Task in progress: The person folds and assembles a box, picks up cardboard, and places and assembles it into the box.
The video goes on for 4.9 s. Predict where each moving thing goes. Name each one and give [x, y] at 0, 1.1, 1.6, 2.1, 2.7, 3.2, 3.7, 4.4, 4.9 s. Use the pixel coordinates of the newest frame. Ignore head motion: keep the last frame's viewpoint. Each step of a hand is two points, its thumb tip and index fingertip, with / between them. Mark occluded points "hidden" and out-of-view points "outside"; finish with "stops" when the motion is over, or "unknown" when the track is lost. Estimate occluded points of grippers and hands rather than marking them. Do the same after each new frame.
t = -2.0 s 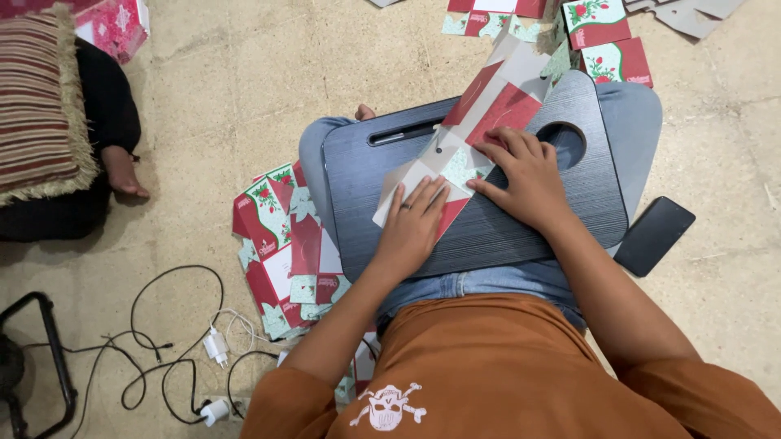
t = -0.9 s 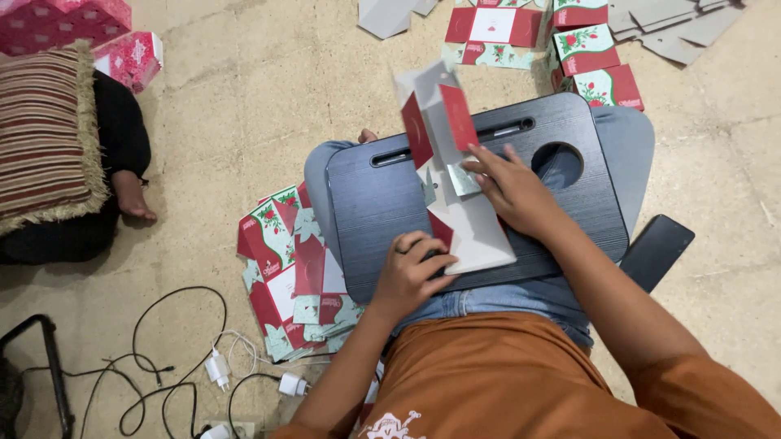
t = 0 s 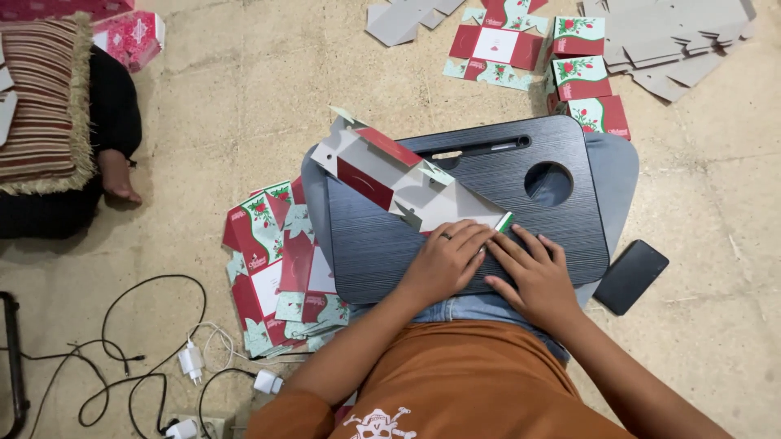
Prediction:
red and mint floral cardboard box: [409, 183] [410, 192] [410, 193] [413, 191] [410, 197] [404, 216] [434, 221] [470, 186] [477, 177]
left hand: [484, 254]/[495, 231] [492, 261]/[488, 260] [491, 262]/[487, 262] [492, 266]/[485, 265] [491, 261]/[487, 260] [487, 253]/[501, 250] [498, 253]/[518, 244] [412, 225]/[424, 216] [441, 221]/[442, 218]
right hand: [488, 278]/[487, 241] [505, 243]/[501, 220] [512, 211]/[514, 204] [500, 256]/[493, 244] [503, 245]/[497, 229] [504, 206]/[506, 202] [523, 182]/[530, 177] [590, 175]/[590, 167] [505, 201]/[510, 169]

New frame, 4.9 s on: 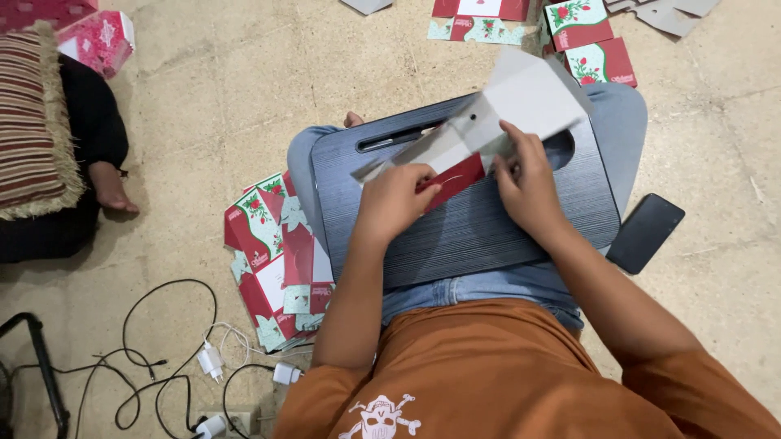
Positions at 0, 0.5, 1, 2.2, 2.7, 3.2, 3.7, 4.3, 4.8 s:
red and mint floral cardboard box: [470, 137] [477, 129] [484, 117] [477, 114] [485, 106] [479, 107] [468, 115] [514, 144] [468, 149]
left hand: [436, 188]/[437, 184] [449, 156]/[457, 150] [452, 160]/[459, 159] [416, 213]/[418, 211] [429, 178]/[429, 179] [435, 181]/[425, 145] [390, 204]/[369, 183] [417, 165]/[432, 105] [431, 170]/[409, 122]
right hand: [502, 159]/[506, 123] [510, 138]/[502, 121] [482, 158]/[461, 143] [479, 160]/[463, 151] [479, 160]/[462, 151] [462, 171]/[454, 159] [466, 170]/[474, 173] [473, 146]/[465, 131] [486, 134]/[472, 128]

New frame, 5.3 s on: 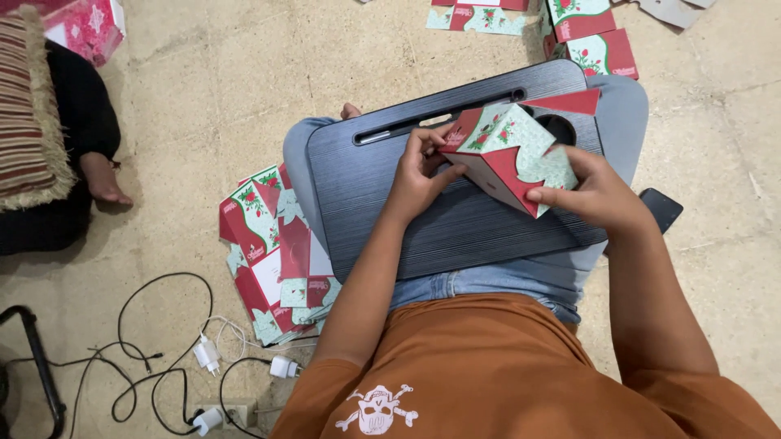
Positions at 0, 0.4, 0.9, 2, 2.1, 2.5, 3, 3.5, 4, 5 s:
red and mint floral cardboard box: [510, 152] [484, 120] [457, 116] [467, 124] [466, 123] [461, 120] [461, 119] [445, 115] stops
left hand: [462, 166]/[442, 147] [480, 212]/[470, 182] [453, 160]/[445, 153] [464, 165]/[442, 174] [462, 165]/[442, 174] [466, 164]/[443, 174] [463, 166]/[451, 161] [443, 158]/[442, 149] [447, 157]/[450, 148] [454, 160]/[449, 156]
right hand: [532, 196]/[535, 173] [502, 180]/[502, 177] [485, 174]/[470, 163] [487, 164]/[481, 159] [496, 159]/[493, 152] [489, 165]/[488, 160] [481, 173]/[468, 157] [493, 158]/[479, 151] [479, 166]/[473, 158] [484, 164]/[478, 159]

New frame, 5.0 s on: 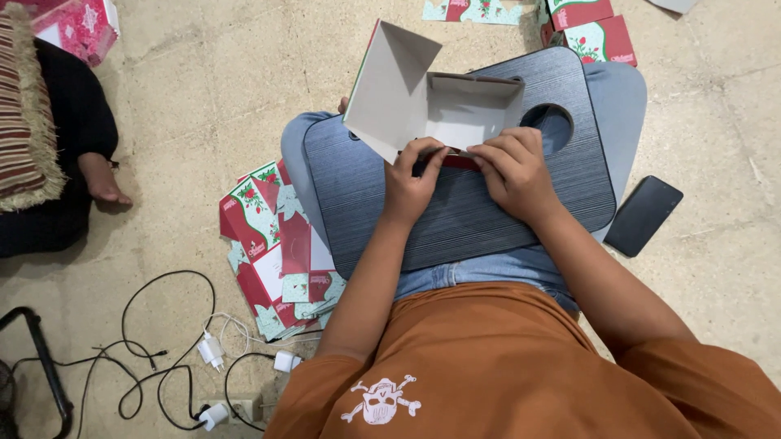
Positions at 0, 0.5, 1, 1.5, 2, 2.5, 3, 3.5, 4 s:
red and mint floral cardboard box: [442, 102] [464, 98] [450, 97] [445, 98] [455, 95] [424, 120] [450, 138] [460, 113] [467, 123]
left hand: [446, 149]/[441, 145] [448, 154]/[443, 123] [449, 156]/[453, 149] [433, 144]/[425, 141] [451, 149]/[457, 129] [404, 143]/[385, 137] [377, 142]/[406, 137] [414, 83]/[428, 74] [417, 102]/[416, 112]
right hand: [476, 153]/[470, 147] [475, 153]/[469, 147] [483, 151]/[469, 148] [485, 152]/[473, 146] [478, 156]/[471, 154] [530, 140]/[527, 121] [471, 110]/[477, 80] [480, 85]/[494, 48] [511, 74]/[487, 45]

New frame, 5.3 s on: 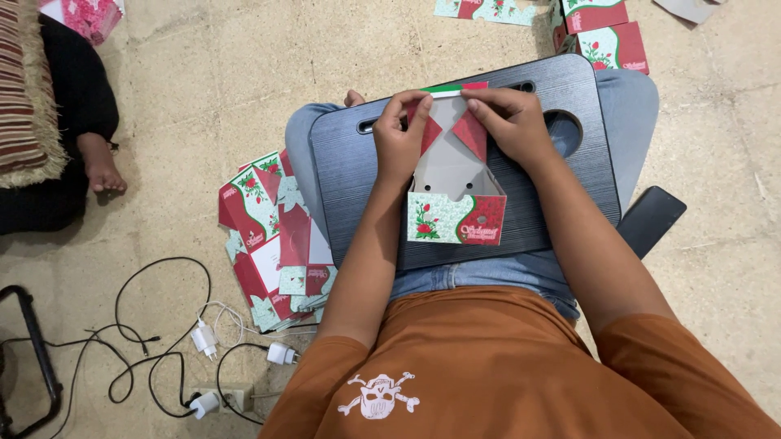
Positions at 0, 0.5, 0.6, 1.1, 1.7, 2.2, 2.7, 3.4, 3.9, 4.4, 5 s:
red and mint floral cardboard box: [454, 168] [460, 167] [461, 171] [457, 174] [467, 174] [472, 155] [472, 163] [471, 137] [510, 87] [473, 74] [460, 84]
left hand: [428, 98]/[427, 91] [437, 107]/[436, 108] [448, 111]/[433, 116] [436, 103]/[447, 114] [411, 100]/[422, 130] [447, 111]/[426, 78] [452, 129]/[443, 97] [393, 92]/[380, 57] [484, 175]/[424, 80] [470, 134]/[433, 77] [462, 135]/[399, 74]
right hand: [470, 101]/[462, 90] [471, 98]/[470, 93] [463, 106]/[464, 105] [465, 100]/[466, 116] [489, 83]/[492, 114] [493, 84]/[500, 71] [498, 78]/[495, 87] [498, 81]/[513, 38] [541, 76]/[583, 30] [513, 79]/[547, 36] [479, 113]/[525, 55]

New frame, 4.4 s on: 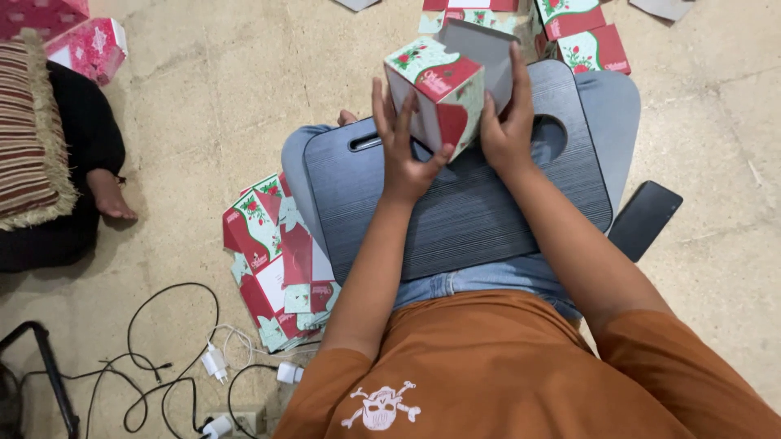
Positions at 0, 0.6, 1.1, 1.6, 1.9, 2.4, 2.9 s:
red and mint floral cardboard box: [449, 88] [437, 98] [431, 96] [426, 93] [455, 102] [437, 117] [450, 122]
left hand: [450, 144]/[410, 93] [443, 146]/[379, 92] [445, 147]/[375, 97] [452, 143]/[369, 100] [460, 157]/[413, 115] [445, 151]/[369, 96] [482, 176]/[429, 129]
right hand: [489, 89]/[516, 47] [458, 124]/[495, 66] [461, 118]/[468, 91] [466, 121]/[483, 84] [493, 110]/[507, 65] [476, 129]/[469, 92] [489, 141]/[476, 96]

